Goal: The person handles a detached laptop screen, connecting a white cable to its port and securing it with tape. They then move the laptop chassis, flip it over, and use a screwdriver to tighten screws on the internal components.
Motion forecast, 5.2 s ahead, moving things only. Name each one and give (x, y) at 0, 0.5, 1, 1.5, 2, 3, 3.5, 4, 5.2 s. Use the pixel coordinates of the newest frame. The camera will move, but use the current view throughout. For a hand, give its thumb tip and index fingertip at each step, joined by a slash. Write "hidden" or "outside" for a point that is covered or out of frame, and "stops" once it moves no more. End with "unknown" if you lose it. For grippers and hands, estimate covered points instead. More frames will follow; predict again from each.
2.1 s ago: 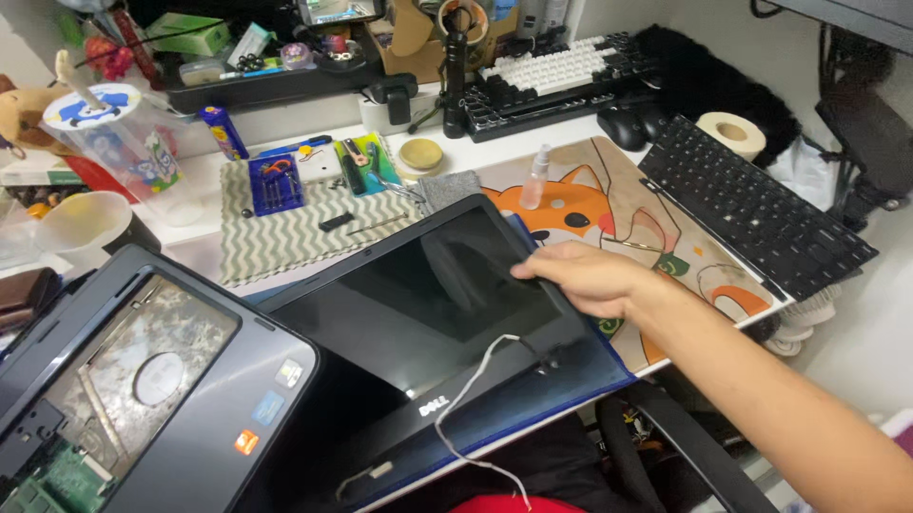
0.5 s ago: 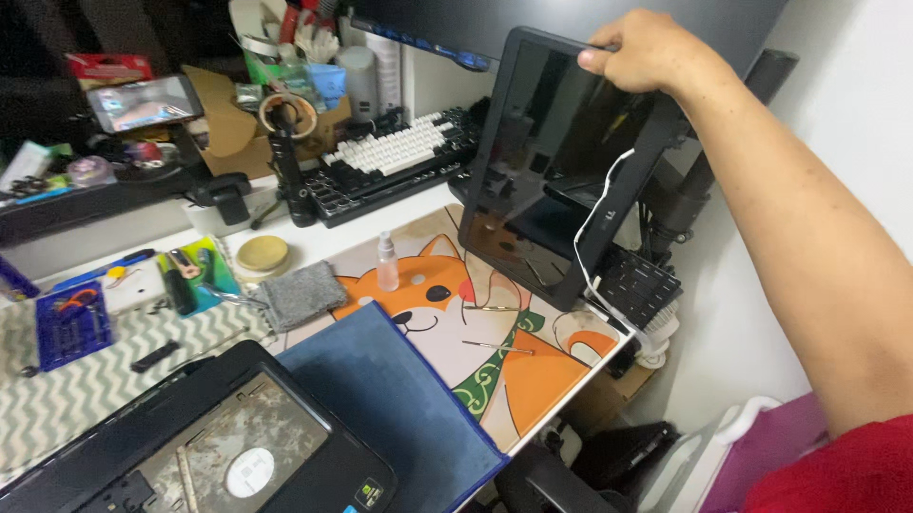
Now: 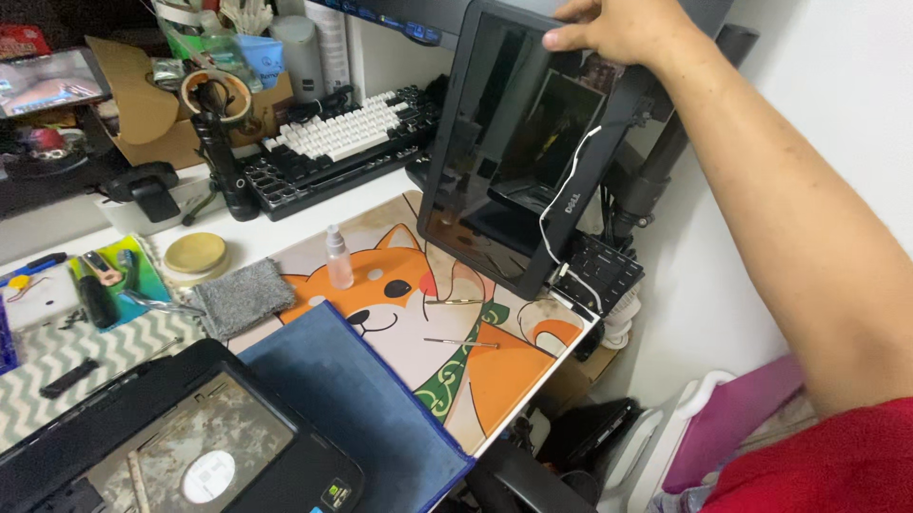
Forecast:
black Dell laptop screen with white cable: (528, 150) (376, 283) stops
right hand: (539, 48)/(550, 19) (448, 217)/(450, 219) (339, 428)/(343, 395) (358, 419)/(359, 390) (359, 424)/(378, 416) (355, 414)/(359, 398) (378, 374)/(373, 351) (298, 326)/(237, 294) (135, 506)/outside

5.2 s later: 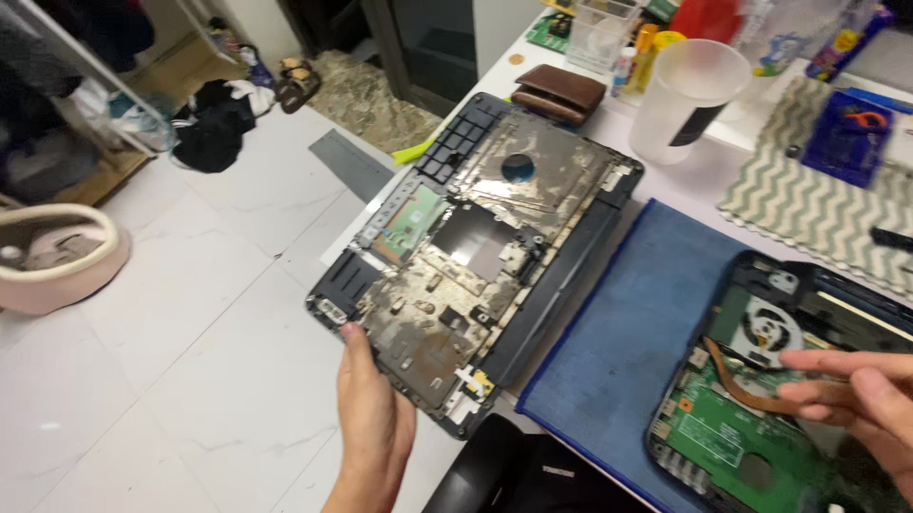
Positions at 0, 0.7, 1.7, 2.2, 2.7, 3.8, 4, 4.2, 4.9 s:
black laptop palm rest cover with metal plate: (471, 266) (768, 437) outside outside outside (891, 409) stops
metal and black touchpad button bracket: (388, 208) (725, 294) outside stops
left hand: (349, 333)/(382, 312) (543, 319)/(536, 297) (773, 331)/(782, 295) (762, 265)/(744, 222) (872, 261)/(879, 257) (843, 302)/(872, 287) (849, 303)/(872, 288) (848, 304)/(870, 289) (852, 307)/(881, 291)
right hand: (861, 376)/(806, 363) outside outside unknown

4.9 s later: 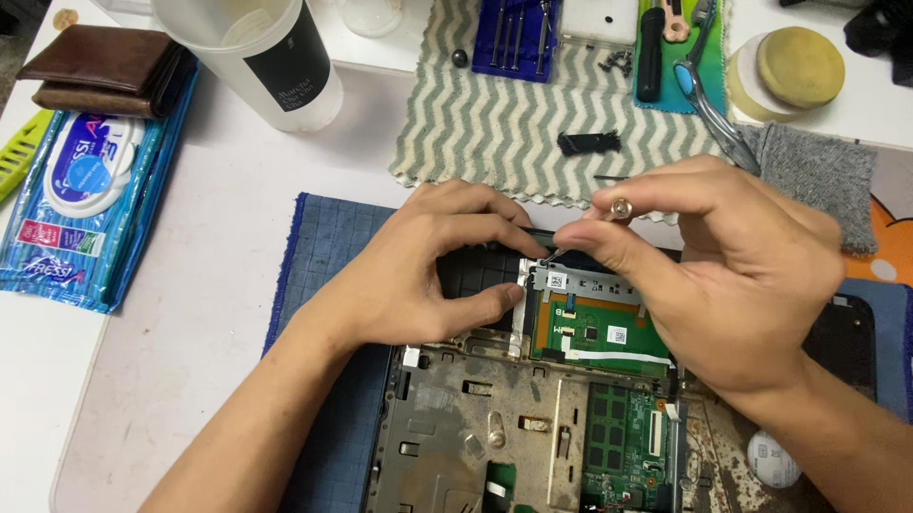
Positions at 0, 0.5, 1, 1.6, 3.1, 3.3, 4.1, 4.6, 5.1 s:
black laptop palm rest cover with metal plate: (588, 396) (588, 394) (587, 396) (587, 395) (619, 413) stops
silver precision screwdriver: (591, 231) (568, 240) (560, 241) (573, 221) (757, 248) (752, 251) (760, 260) (757, 259) (750, 275)
left hand: (516, 301)/(543, 263) (521, 301)/(545, 263) (522, 297)/(545, 261) (525, 293)/(548, 260) (535, 245)/(524, 241) (464, 185)/(464, 185) (458, 190)/(466, 177) (466, 211)/(457, 211) (474, 220)/(470, 211)
right hand: (560, 235)/(609, 202) (557, 235)/(564, 198) (553, 232)/(576, 194) (565, 224)/(578, 167) (748, 264)/(765, 241) (742, 274)/(757, 252) (741, 284)/(764, 272) (737, 278)/(794, 264) (759, 290)/(762, 288)

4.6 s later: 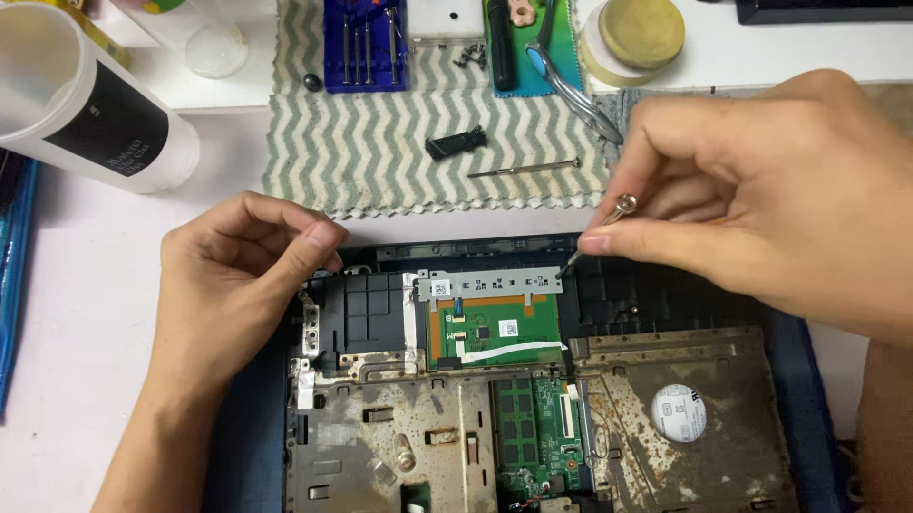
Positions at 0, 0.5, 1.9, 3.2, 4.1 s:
silver precision screwdriver: (596, 235) (601, 249) hidden hidden (493, 185)
left hand: (334, 240)/(326, 242) (344, 247)/(340, 239) (480, 319)/(464, 304) (570, 287)/(552, 297) (134, 302)/(169, 297)
right hand: (584, 257)/(628, 234) (609, 263)/(615, 259) (594, 276)/(546, 277) (657, 233)/(634, 244) (501, 245)/(461, 211)

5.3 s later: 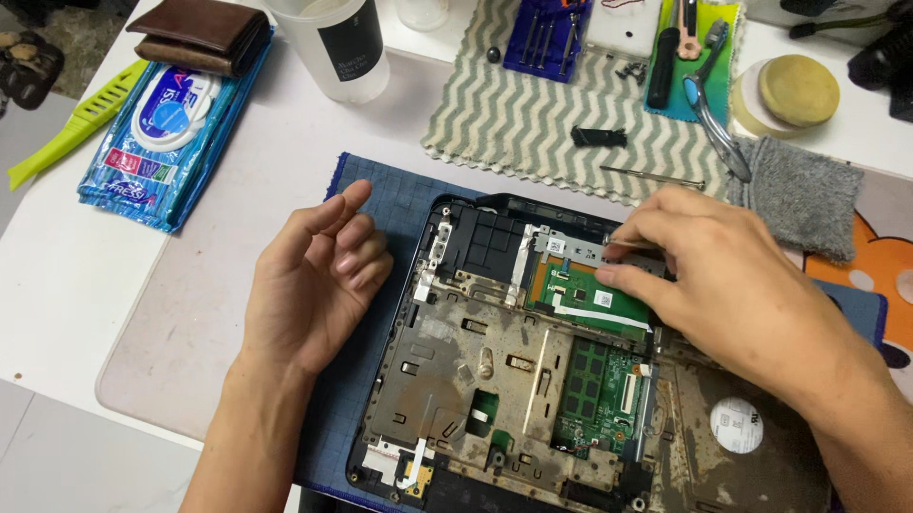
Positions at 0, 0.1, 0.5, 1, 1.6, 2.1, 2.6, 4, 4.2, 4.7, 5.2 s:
silver precision screwdriver: (611, 254) (610, 250) (607, 237) (597, 261) (622, 270) (517, 109) (443, 111) hidden hidden hidden (547, 315)
metal and black touchpad button bracket: (593, 252) (593, 251) (594, 252) (576, 243) (596, 224) (498, 134) (435, 109) (430, 99) stops
left hand: (344, 212)/(365, 197) (347, 212)/(368, 198) (359, 213)/(371, 205) (357, 222)/(371, 208) (348, 213)/(352, 207) (343, 123)/(354, 117) (318, 113)/(333, 115) (312, 107)/(398, 88) (350, 124)/(397, 112) (409, 164)/(426, 153) (376, 163)/(394, 152)
right hand: (606, 283)/(612, 262) (602, 282)/(611, 252) (597, 286)/(601, 243) (634, 275)/(632, 285) (623, 279)/(618, 222) (518, 122)/(506, 106) (441, 106)/(419, 97) (435, 157)/(443, 168) (569, 73)/(579, 81) (589, 70)/(598, 81) (513, 312)/(508, 307)

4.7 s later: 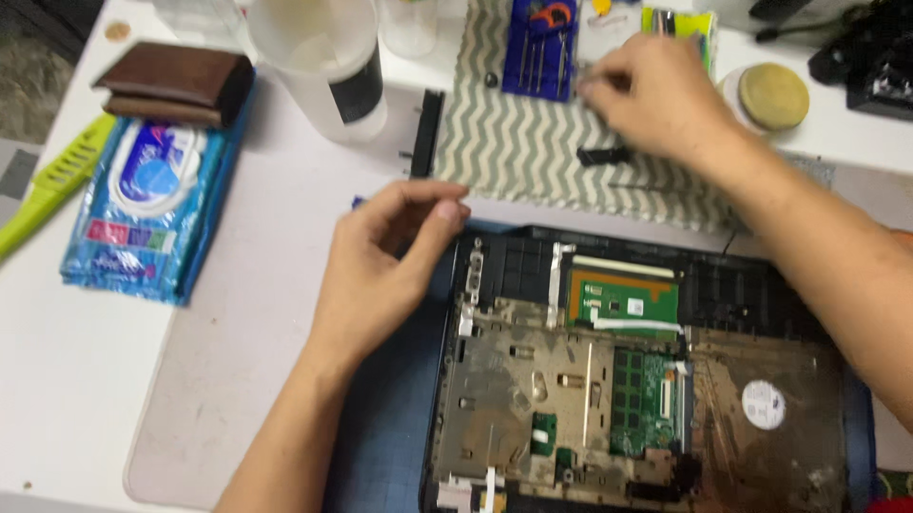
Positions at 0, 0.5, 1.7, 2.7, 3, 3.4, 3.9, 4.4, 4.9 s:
silver precision screwdriver: hidden (640, 365) outside outside outside hidden hidden hidden outside
left hand: (454, 216)/(465, 201) (434, 226)/(446, 211) outside/(462, 481) outside/(468, 459) outside/(467, 456) outside/(468, 455) outside/(477, 474) outside outside
right hand: (587, 89)/(594, 98) (604, 365)/(595, 358) outside outside outside outside outside outside outside

